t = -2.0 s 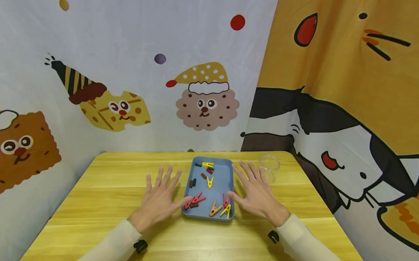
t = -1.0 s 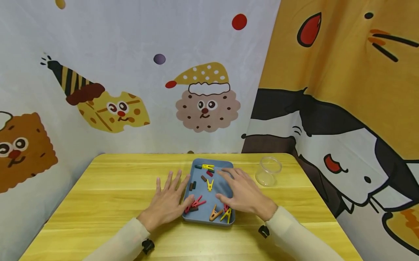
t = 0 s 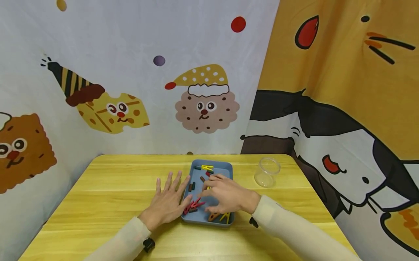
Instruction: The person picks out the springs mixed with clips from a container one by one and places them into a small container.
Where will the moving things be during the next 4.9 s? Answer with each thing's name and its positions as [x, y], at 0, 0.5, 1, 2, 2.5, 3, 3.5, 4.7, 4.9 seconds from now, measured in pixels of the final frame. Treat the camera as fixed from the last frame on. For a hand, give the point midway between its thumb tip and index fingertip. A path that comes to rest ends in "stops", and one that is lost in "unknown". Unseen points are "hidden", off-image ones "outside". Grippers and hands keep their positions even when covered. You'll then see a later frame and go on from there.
brown spring: [193, 210] [193, 210] [193, 210] [195, 211] [196, 213] [199, 214] [201, 212] [207, 204] [208, 200]
right hand: [202, 205] [198, 212] [196, 214] [197, 214] [199, 215] [201, 215] [204, 214] [207, 207] [209, 204]

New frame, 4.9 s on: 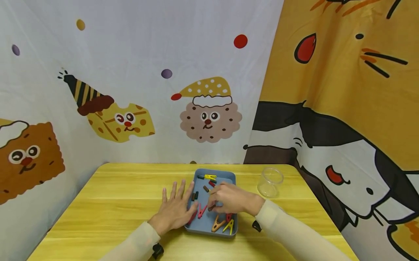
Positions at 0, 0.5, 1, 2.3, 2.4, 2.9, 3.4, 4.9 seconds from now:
brown spring: [211, 208] [217, 201] [225, 193] [247, 177] [249, 176] [258, 172] [262, 169] [265, 193]
right hand: [212, 212] [218, 205] [224, 196] [245, 180] [247, 179] [257, 175] [262, 172] [267, 169]

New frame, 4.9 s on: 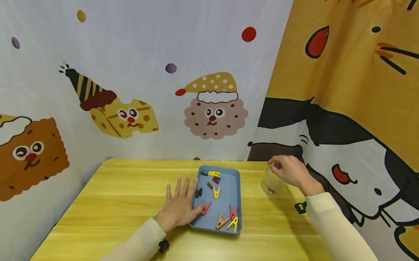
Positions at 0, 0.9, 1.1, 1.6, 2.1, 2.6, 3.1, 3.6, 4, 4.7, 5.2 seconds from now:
right hand: [272, 167] [257, 169] [253, 171] [242, 172] [237, 173] [230, 173] [224, 172] [218, 174] [214, 176] [205, 183] [203, 190]

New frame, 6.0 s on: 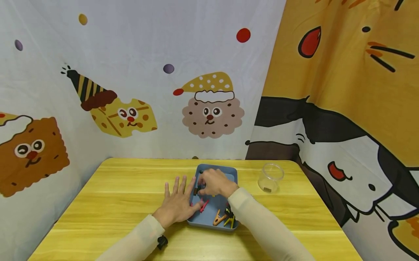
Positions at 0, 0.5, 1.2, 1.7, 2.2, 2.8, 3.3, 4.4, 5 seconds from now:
dark green spring: [199, 188] [199, 189] [200, 187] [203, 185] [206, 184] [208, 182] [211, 180] [218, 179] [224, 177]
right hand: [199, 191] [200, 191] [200, 190] [202, 188] [205, 187] [207, 184] [210, 183] [218, 181] [225, 180]

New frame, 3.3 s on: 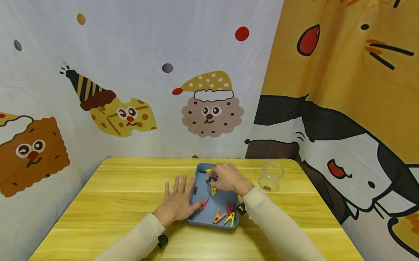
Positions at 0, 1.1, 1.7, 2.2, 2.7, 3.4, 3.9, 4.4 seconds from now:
dark green spring: [210, 179] [217, 177] [223, 176] [226, 175] [230, 173] [238, 169] [245, 167] [253, 164]
right hand: [210, 182] [218, 180] [225, 179] [228, 177] [232, 175] [240, 171] [247, 169] [255, 167]

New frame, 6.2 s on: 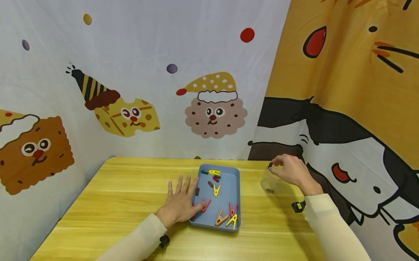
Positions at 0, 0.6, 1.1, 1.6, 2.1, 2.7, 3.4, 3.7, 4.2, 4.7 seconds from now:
dark green spring: [270, 165] [271, 166] [264, 183] [264, 183] [264, 183] [264, 183] [264, 183] [264, 183] hidden hidden
right hand: [273, 168] [273, 169] [272, 169] [272, 168] [270, 168] [268, 168] [260, 169] [255, 170] [247, 172] [240, 173]

